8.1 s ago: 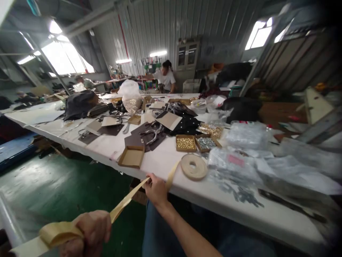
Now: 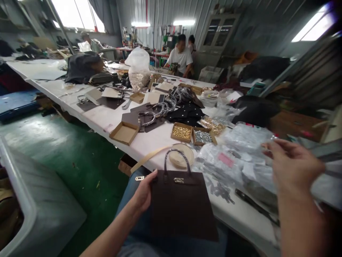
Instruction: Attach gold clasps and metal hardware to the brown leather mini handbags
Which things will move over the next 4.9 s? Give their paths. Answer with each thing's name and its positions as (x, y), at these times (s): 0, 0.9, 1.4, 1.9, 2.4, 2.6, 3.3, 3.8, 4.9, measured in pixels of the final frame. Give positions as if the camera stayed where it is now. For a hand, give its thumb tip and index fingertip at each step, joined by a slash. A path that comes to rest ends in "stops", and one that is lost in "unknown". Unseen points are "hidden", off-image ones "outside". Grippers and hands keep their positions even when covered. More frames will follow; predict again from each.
brown leather mini handbag panel with handle: (182, 203) (176, 186) (181, 171) stops
small gold clasp: (265, 147) (202, 186) (208, 185) (191, 199) (195, 209) (195, 210) (189, 210) (193, 219) (199, 229)
left hand: (158, 171)/(168, 174) (158, 160)/(166, 162) (168, 150)/(160, 144) (193, 205)/(198, 195) (197, 214)/(205, 208) (200, 216)/(205, 210) (191, 215)/(198, 210) (195, 224)/(199, 222) (208, 241)/(204, 233)
right hand: (268, 143)/(272, 140) (205, 186)/(208, 182) (208, 186)/(213, 182) unknown

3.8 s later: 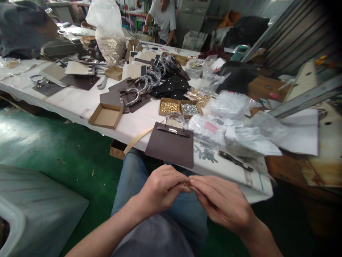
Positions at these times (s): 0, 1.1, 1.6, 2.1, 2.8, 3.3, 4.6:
small gold clasp: (188, 185) (194, 191) (195, 193) (191, 190) (192, 194) (192, 194) (192, 188)
left hand: (191, 188)/(194, 186) (202, 199)/(198, 193) (204, 202)/(201, 195) (199, 198)/(195, 192) (201, 203)/(197, 196) (200, 200)/(197, 195) (195, 190)/(194, 187)
right hand: (198, 192)/(188, 183) (201, 197)/(198, 194) (205, 200)/(199, 197) (199, 197)/(195, 192) (198, 199)/(197, 193) (196, 197)/(196, 192) (198, 191)/(196, 189)

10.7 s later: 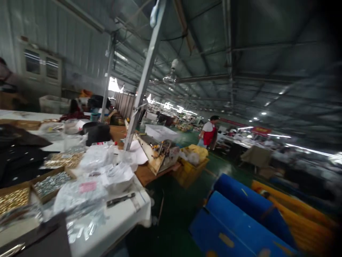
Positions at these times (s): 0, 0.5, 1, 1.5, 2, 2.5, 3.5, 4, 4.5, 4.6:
brown leather mini handbag panel with handle: (40, 243) (40, 243) (40, 243) outside outside outside outside outside outside outside

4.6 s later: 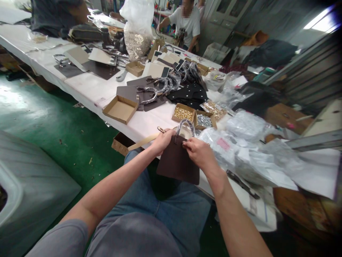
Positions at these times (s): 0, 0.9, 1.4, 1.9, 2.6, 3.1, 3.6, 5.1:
left hand: (175, 134)/(177, 135) (175, 134)/(174, 136) (173, 135)/(174, 135) (174, 134)/(173, 134) (175, 135)/(174, 137) (173, 135)/(173, 137) (177, 135)/(174, 137) (180, 157)/(174, 149)
right hand: (185, 145)/(183, 147) (182, 145)/(181, 149) (182, 147)/(180, 149) (182, 148)/(179, 149) (185, 148)/(181, 143) (185, 149)/(182, 150) (184, 150)/(182, 152) (188, 159)/(191, 160)

